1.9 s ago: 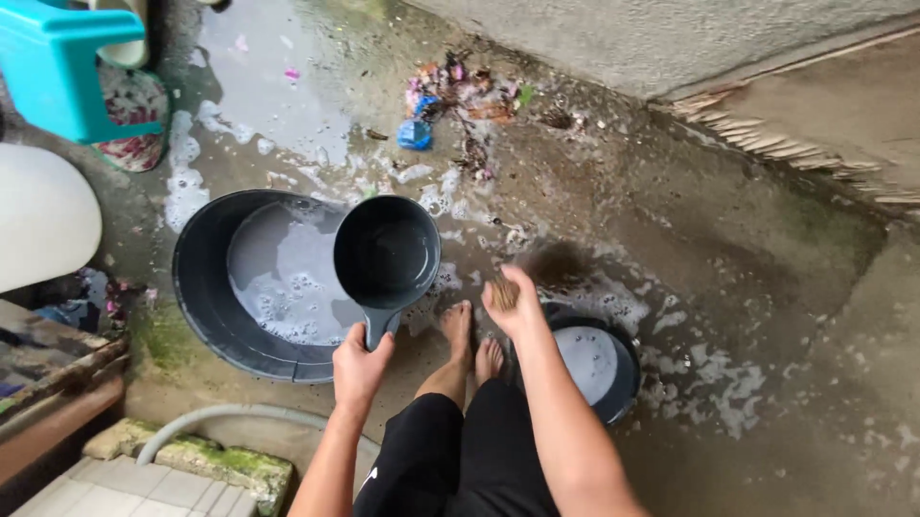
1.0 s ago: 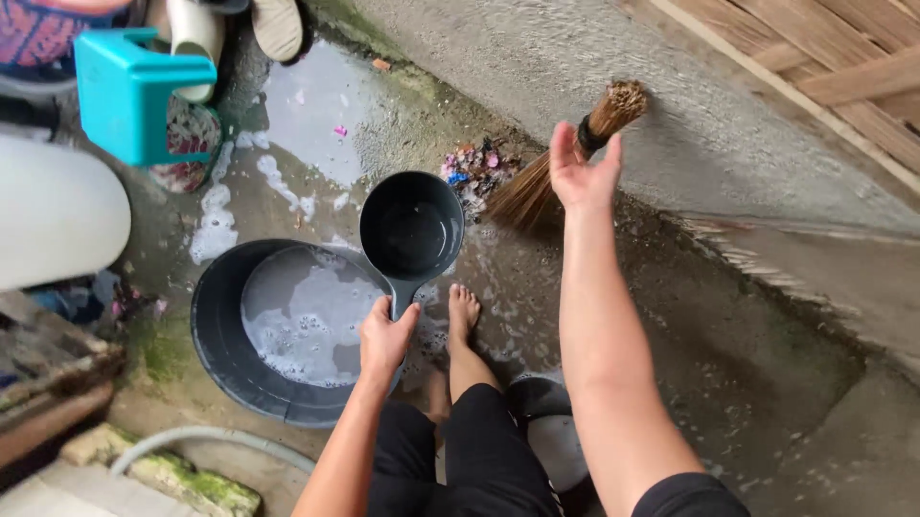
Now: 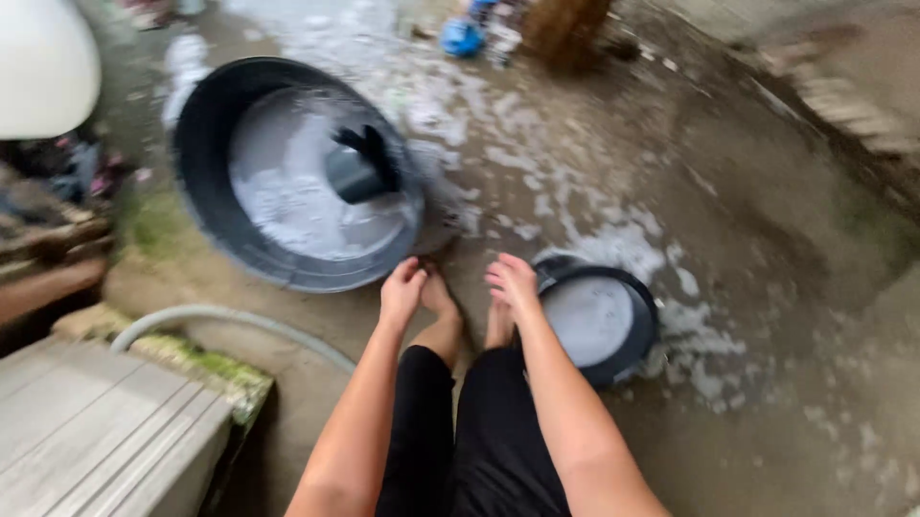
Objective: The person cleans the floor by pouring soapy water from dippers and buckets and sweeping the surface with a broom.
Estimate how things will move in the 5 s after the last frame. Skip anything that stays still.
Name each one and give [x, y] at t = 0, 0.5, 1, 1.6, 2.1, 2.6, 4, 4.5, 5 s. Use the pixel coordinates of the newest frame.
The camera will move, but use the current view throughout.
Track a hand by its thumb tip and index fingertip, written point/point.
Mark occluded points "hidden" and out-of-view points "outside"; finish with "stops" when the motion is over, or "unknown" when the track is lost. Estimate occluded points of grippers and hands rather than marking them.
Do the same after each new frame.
black bucket with white handle: [592, 320] [587, 325] [529, 326] [409, 294] [372, 303] [362, 308] [114, 399] [314, 500] [319, 423]
left hand: [425, 271]/[416, 257] [515, 316]/[503, 289] [443, 297]/[441, 274] [423, 321]/[424, 305] [413, 341]/[392, 330] [383, 294]/[378, 288] [226, 436]/[198, 443] [400, 495]/[396, 489] [429, 372]/[447, 372]
right hand: [498, 267]/[502, 256] [618, 350]/[645, 350] [584, 360]/[599, 371] [462, 330]/[475, 344] [414, 303]/[427, 313] [373, 273]/[386, 277] [292, 348]/[296, 340] [362, 437]/[358, 427] [259, 352]/[271, 340]

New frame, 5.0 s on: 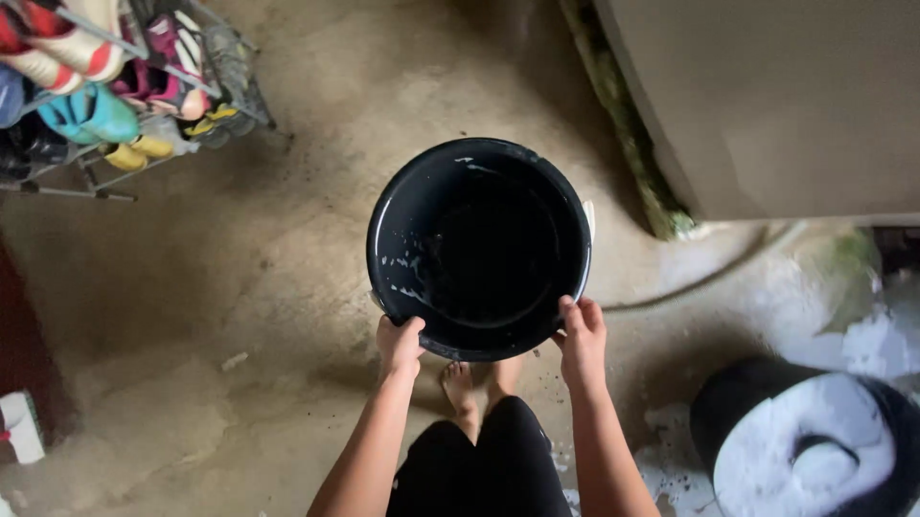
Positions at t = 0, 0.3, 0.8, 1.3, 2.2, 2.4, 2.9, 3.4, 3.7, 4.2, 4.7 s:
black bucket with white handle: [479, 248] [479, 213] [433, 133] [411, 90] [394, 49] stops
left hand: [418, 313]/[408, 305] [434, 284]/[420, 283] [406, 163]/[391, 174] [414, 115]/[404, 137] outside/[364, 1] outside [430, 82]/[427, 89] [389, 3]/[399, 9] [425, 3]/[429, 4] outside [411, 8]/[410, 12]
right hand: [563, 294]/[564, 291] [554, 235]/[566, 223] outside outside outside outside outside outside outside outside outside

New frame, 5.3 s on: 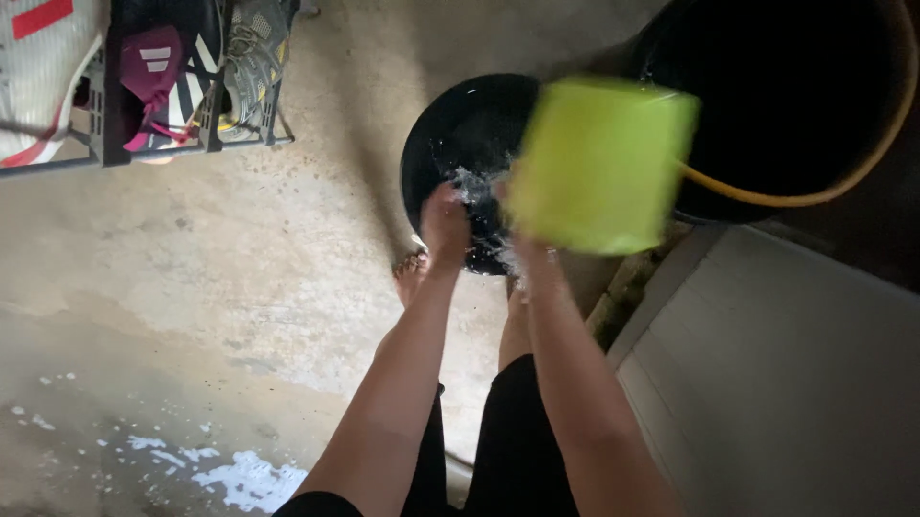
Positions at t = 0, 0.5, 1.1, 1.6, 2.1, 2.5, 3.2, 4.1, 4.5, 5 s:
black bucket with white handle: [474, 169] [503, 183] [487, 267] [408, 122] [463, 177] [446, 175] [466, 153] [507, 152] [534, 145] [334, 265]
lime green dipper: [604, 165] [683, 137] [683, 137] [683, 137] [683, 137] [683, 137] [683, 137] outside hidden outside
left hand: [459, 206]/[446, 191] [440, 220]/[428, 207] [357, 326]/[357, 320] [388, 238]/[380, 234] [402, 291]/[407, 280] [357, 244]/[367, 250] [414, 222]/[427, 225] [448, 246]/[447, 245] [454, 253]/[450, 251] [328, 337]/[334, 335]
right hand: [529, 179]/[553, 158] [657, 197]/[669, 186] [413, 253]/[412, 247] [419, 187]/[427, 186] [452, 279]/[454, 255] [466, 308]/[469, 262] [681, 114]/[692, 119] outside/[900, 189] outside [369, 288]/[380, 248]

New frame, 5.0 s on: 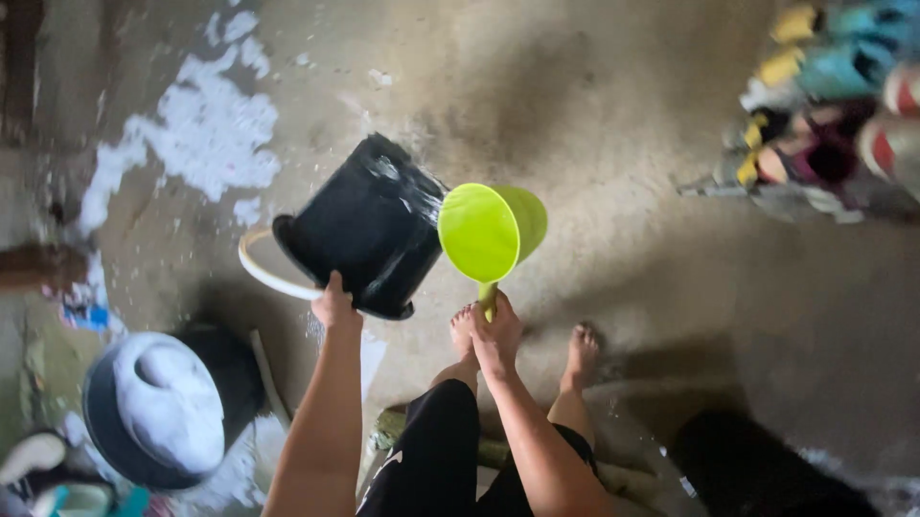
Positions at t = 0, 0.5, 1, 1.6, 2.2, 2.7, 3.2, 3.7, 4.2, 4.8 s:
black bucket with white handle: [362, 227] [310, 245] [352, 250] [367, 285] [420, 297] [665, 311] [728, 384] [745, 403] [745, 415] hidden
lime green dipper: [489, 231] [331, 224] [379, 207] [435, 209] [524, 233] [802, 449] outside [688, 386] [716, 375] hidden
left hand: [338, 274]/[334, 273] [356, 256]/[347, 255] [383, 291]/[386, 289] [327, 241]/[331, 229] [369, 244]/[366, 242] [605, 350]/[607, 348] [615, 387]/[622, 382] [616, 393]/[621, 390] [553, 326]/[555, 313] [340, 324]/[339, 313]
right hand: [477, 306]/[486, 290] [406, 312]/[404, 287] [454, 294]/[447, 259] [476, 302]/[479, 272] [517, 318]/[529, 291] [655, 445]/[686, 443] [682, 498]/[708, 509] [625, 408]/[631, 401] [596, 351]/[605, 338] [380, 292]/[377, 282]

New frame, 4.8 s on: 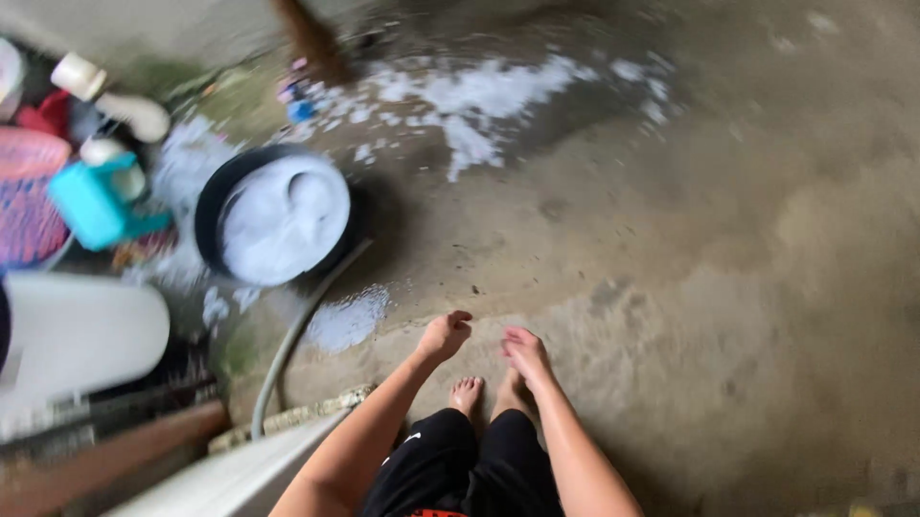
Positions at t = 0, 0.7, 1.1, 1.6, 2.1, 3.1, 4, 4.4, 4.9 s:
brown stick broom: [309, 36] [309, 36] [309, 36] [309, 36] [338, 39] [519, 204] [505, 180] [692, 160] [526, 151]
left hand: [465, 330]/[466, 320] [429, 209]/[430, 207] [381, 113]/[382, 113] [307, 28]/[310, 29] [304, 38]/[309, 40] [462, 181]/[470, 179] [563, 148]/[569, 147] [630, 113]/[635, 115] [601, 110]/[606, 110]
right hand: [505, 342]/[505, 331] [424, 196]/[422, 194] [397, 107]/[395, 113] outside/[323, 11] outside [479, 188]/[485, 197] [518, 161]/[525, 154] [673, 169]/[700, 159] [590, 151]/[591, 128]

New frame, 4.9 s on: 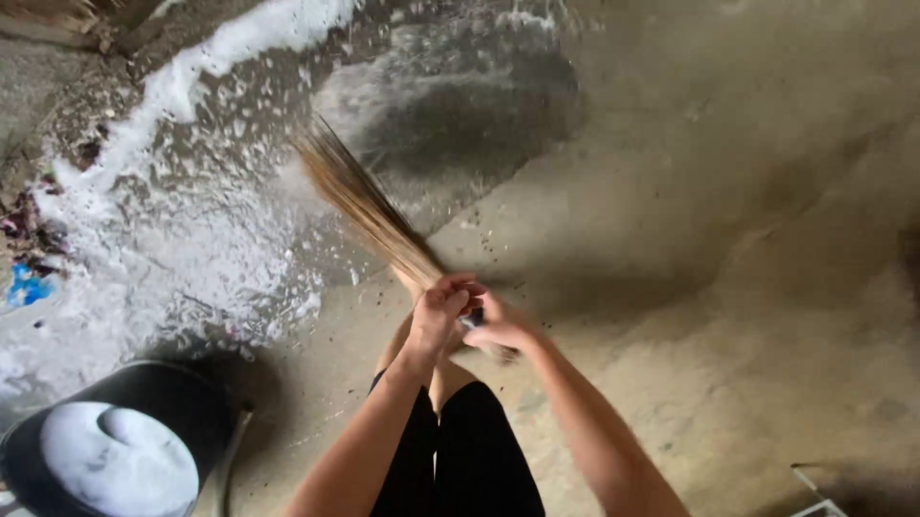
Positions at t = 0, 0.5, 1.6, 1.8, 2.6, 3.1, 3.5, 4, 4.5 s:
brown stick broom: [400, 241] [445, 135] [342, 206] [191, 320] [75, 233] outside outside outside outside
left hand: [465, 294]/[474, 277] [416, 212]/[425, 196] [215, 312]/[218, 295] [128, 379]/[129, 364] outside outside outside outside outside
right hand: [467, 335]/[463, 279] [447, 217]/[453, 205] [354, 292]/[374, 259] [203, 386]/[187, 368] [119, 282]/[128, 271] [52, 304]/[72, 255] outside/[3, 415] outside outside

